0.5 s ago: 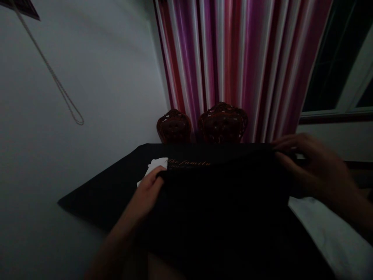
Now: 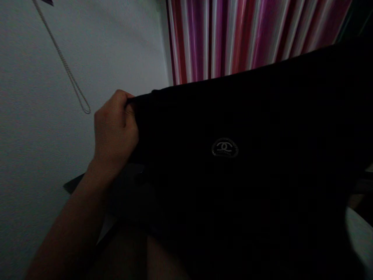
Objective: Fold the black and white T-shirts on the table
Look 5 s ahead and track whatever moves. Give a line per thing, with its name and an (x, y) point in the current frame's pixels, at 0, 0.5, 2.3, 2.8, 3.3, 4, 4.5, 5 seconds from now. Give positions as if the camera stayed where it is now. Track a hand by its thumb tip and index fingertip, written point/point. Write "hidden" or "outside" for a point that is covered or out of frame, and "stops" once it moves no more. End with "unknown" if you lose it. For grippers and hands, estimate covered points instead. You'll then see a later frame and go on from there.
black Chanel T-shirt: (233, 183) (227, 165) (225, 188) (201, 181) (203, 177) (204, 181) (210, 182) (209, 187)
left hand: (132, 108)/(139, 104) (166, 100)/(160, 103) unknown

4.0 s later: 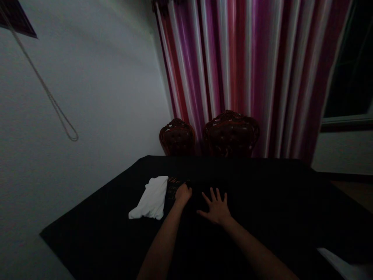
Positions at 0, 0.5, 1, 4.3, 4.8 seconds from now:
black Chanel T-shirt: (210, 229) (218, 238) (217, 261) hidden hidden
left hand: (192, 188)/(188, 187) (215, 210)/(214, 199) (177, 274)/outside (285, 277)/(257, 236) (163, 213)/(161, 207)
right hand: (197, 210)/(203, 193) outside/(182, 259) outside unknown

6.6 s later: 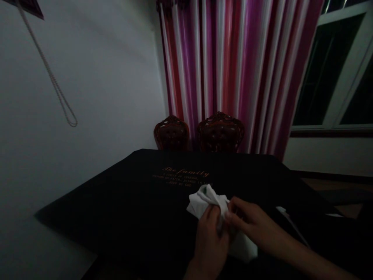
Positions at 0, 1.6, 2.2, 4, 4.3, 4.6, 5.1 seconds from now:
white T-shirt with small emblem: (219, 218) (230, 184) (218, 198) hidden (188, 206) (190, 209) (196, 207)
left hand: (224, 217)/(226, 213) (151, 129)/(148, 126) (186, 188)/(183, 181) unknown

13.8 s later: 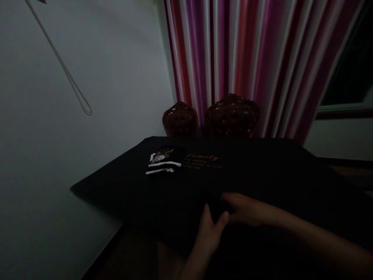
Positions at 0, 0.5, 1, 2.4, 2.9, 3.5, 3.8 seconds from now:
black WE11DONE T-shirt: (217, 208) (301, 247) (326, 223) (245, 214) (243, 208) (211, 200) (211, 199)
left hand: (226, 211)/(216, 199) (199, 180)/(201, 169) (209, 139)/(202, 131) outside/(335, 262) (312, 234)/(305, 235) (192, 212)/(190, 220) (185, 173)/(180, 177)

